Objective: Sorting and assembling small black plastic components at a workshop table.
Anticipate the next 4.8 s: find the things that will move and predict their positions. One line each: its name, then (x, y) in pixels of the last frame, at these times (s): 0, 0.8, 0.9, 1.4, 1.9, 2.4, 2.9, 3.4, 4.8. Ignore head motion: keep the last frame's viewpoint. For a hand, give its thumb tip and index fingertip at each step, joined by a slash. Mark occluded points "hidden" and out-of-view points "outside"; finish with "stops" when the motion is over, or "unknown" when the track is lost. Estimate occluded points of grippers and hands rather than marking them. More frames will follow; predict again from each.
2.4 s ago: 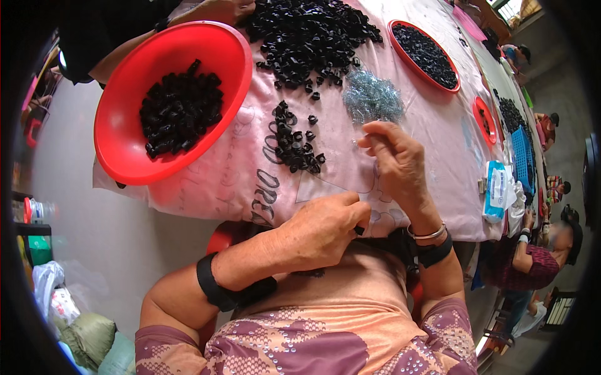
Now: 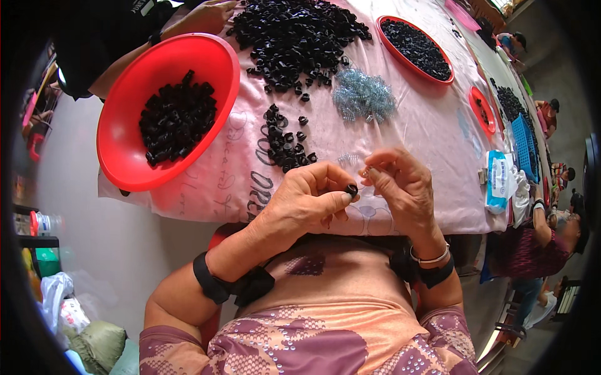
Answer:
small black plastic clip half: (351, 189) (348, 187) (347, 187) (349, 185) (362, 225) (361, 225) (353, 197) stops
small black plastic clip half: (303, 121) (303, 121) (303, 121) (303, 121) (303, 121) (303, 118) (372, 175) (363, 183) (354, 191)
left hand: (352, 196)/(353, 189) (348, 194)/(349, 188) (348, 193)/(349, 187) (352, 192)/(350, 185) (356, 231)/(358, 222) (354, 229)/(359, 220) (356, 205)/(354, 199) (352, 199)/(354, 192) (350, 193)/(356, 194)
right hand: (366, 172)/(367, 164) (358, 187)/(354, 175) (358, 188)/(352, 177) (364, 180)/(357, 171) (351, 155)/(345, 149) (312, 121)/(307, 108) (372, 178)/(368, 169) (364, 189)/(364, 176) (357, 193)/(354, 184)

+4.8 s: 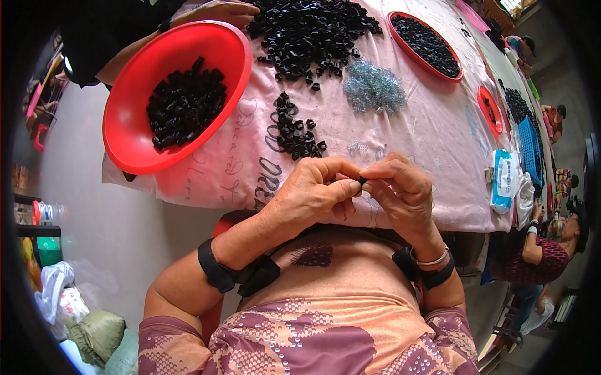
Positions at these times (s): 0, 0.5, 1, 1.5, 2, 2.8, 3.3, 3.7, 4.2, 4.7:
small black plastic clip half: (360, 185) (360, 181) (363, 188) (362, 193) (362, 192) (366, 191) (368, 189) (374, 190) hidden hidden
small black plastic clip half: (363, 180) (363, 175) (370, 179) (366, 186) (367, 187) (372, 186) (373, 182) (379, 184) hidden hidden
left hand: (359, 183)/(365, 184) (359, 178)/(361, 182) (362, 179)/(362, 186) (358, 189)/(354, 197) (361, 183)/(357, 195) (370, 184)/(361, 193) (344, 154)/(355, 183) (347, 157)/(355, 184) (373, 193)/(368, 186) (366, 187)/(363, 177)
right hand: (366, 183)/(363, 174) (356, 195)/(370, 168) (351, 193)/(377, 184) (349, 198)/(378, 192) (351, 195)/(375, 193) (351, 196)/(374, 185) (353, 196)/(377, 187) (357, 193)/(383, 190) (342, 213)/(369, 194) (371, 179)/(361, 174)

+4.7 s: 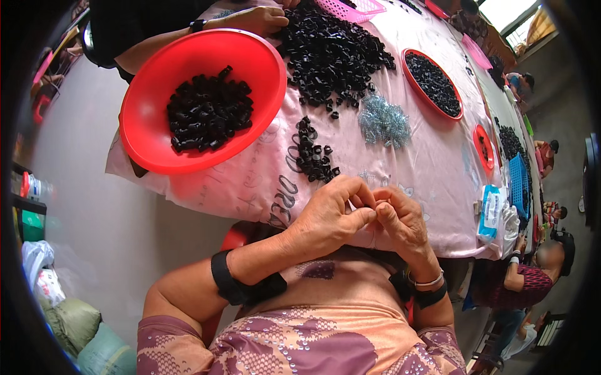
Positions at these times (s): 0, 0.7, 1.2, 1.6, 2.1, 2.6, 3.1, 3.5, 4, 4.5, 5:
small black plastic clip half: hidden hidden hidden hidden (313, 104) (319, 103) (373, 198) (369, 200) (369, 207) (367, 234) (370, 226)
left hand: (373, 212)/(370, 202) (360, 187)/(352, 154) (372, 234)/(372, 225) (369, 239)/(369, 231) (369, 243)/(365, 238) (372, 241)/(370, 236) (364, 192)/(368, 196) (367, 199)/(364, 190) (367, 212)/(368, 205) (357, 236)/(366, 230) (364, 234)/(369, 226)
right hand: (379, 205)/(367, 200) (346, 102)/(333, 105) (334, 104)/(329, 87) (324, 121)/(308, 105) (352, 142)/(343, 132) (325, 107)/(322, 91) (371, 205)/(382, 178) (375, 203)/(379, 189) (378, 204)/(378, 195) (383, 185)/(383, 178) (384, 180)/(385, 173)

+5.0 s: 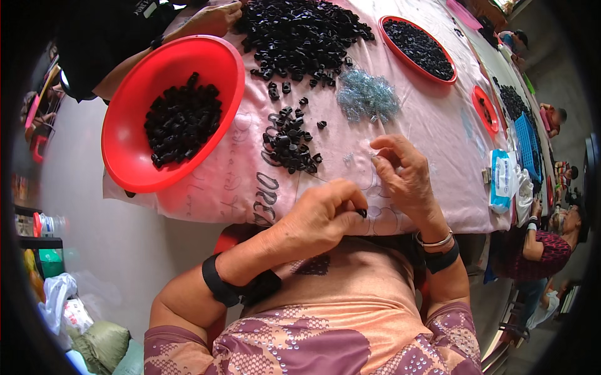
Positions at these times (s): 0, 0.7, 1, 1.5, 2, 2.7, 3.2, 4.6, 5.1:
small black plastic clip half: (362, 213) (355, 186) (355, 187) (355, 193) (365, 205) (375, 262) (367, 208) (362, 197) (361, 197)
small metal spring: (373, 157) (366, 177) (361, 183) hidden hidden hidden hidden hidden hidden
small black plastic clip half: (317, 158) (317, 158) (317, 158) (317, 158) (317, 158) (317, 158) (372, 157) (370, 190) (366, 191)
left hand: (358, 221)/(362, 212) (355, 190)/(356, 188) (356, 192)/(356, 187) (358, 196)/(357, 193) (364, 211)/(367, 207) (373, 270)/(374, 262) (368, 214)/(371, 210) (361, 202)/(362, 198) (360, 201)/(362, 199)
right hand: (375, 159)/(374, 152) (370, 181)/(372, 169) (367, 185)/(368, 181) (364, 195)/(363, 185) (371, 181)/(371, 172) (331, 159)/(323, 151) (374, 167)/(375, 152) (373, 194)/(372, 183) (369, 194)/(367, 186)

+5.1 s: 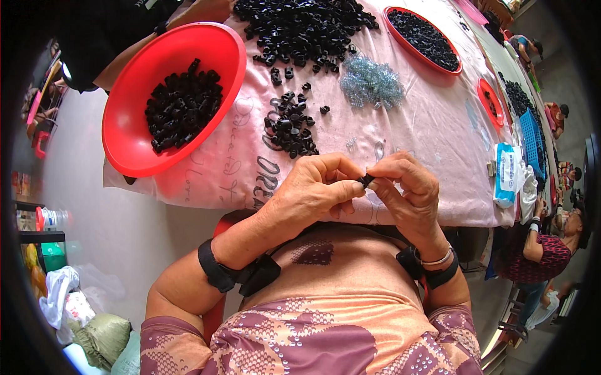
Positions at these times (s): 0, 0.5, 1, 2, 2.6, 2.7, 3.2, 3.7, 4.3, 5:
small black plastic clip half: (363, 183) (364, 181) (363, 181) (366, 191) (365, 190) (365, 189) (370, 197) (364, 192) (371, 193) (373, 180)
left hand: (363, 187)/(364, 185) (366, 182)/(367, 182) (363, 182)/(362, 181) (360, 192)/(357, 197) (362, 186)/(360, 193) (363, 185)/(361, 193) (367, 184)/(368, 196) (353, 163)/(358, 188) (341, 144)/(361, 189) (366, 172)/(367, 194)
right hand: (371, 181)/(370, 171) (369, 182)/(369, 171) (356, 195)/(375, 166) (356, 199)/(382, 190) (353, 197)/(378, 191) (352, 195)/(378, 190) (351, 208)/(372, 179) (354, 204)/(373, 179) (358, 199)/(382, 192) (364, 187)/(363, 166)

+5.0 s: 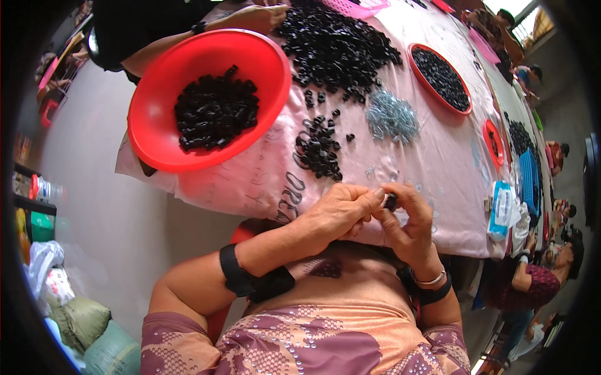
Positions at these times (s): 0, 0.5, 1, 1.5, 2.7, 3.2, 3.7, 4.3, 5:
small black plastic clip half: (388, 205) (307, 96) hidden hidden hidden hidden hidden hidden hidden
small black plastic clip half: (392, 199) (299, 91) hidden hidden hidden hidden hidden hidden hidden
small black plastic clip half: hidden hidden hidden hidden hidden (304, 138) (359, 121) (383, 193) (382, 198)
left hand: (384, 198)/(382, 217) (382, 236)/(378, 234) (377, 243)/(374, 241) (376, 246)/(375, 240) (375, 250)/(374, 242) (373, 251)/(373, 242) (381, 226)/(381, 224) (380, 196)/(379, 194) (377, 191)/(379, 194)
right hand: (378, 211)/(381, 192) (313, 103)/(316, 68) (368, 153)/(369, 149) (395, 177)/(394, 169) (321, 149)/(323, 124) (315, 140)/(308, 129) (363, 118)/(362, 117) (389, 193)/(385, 183) (382, 202)/(384, 193)

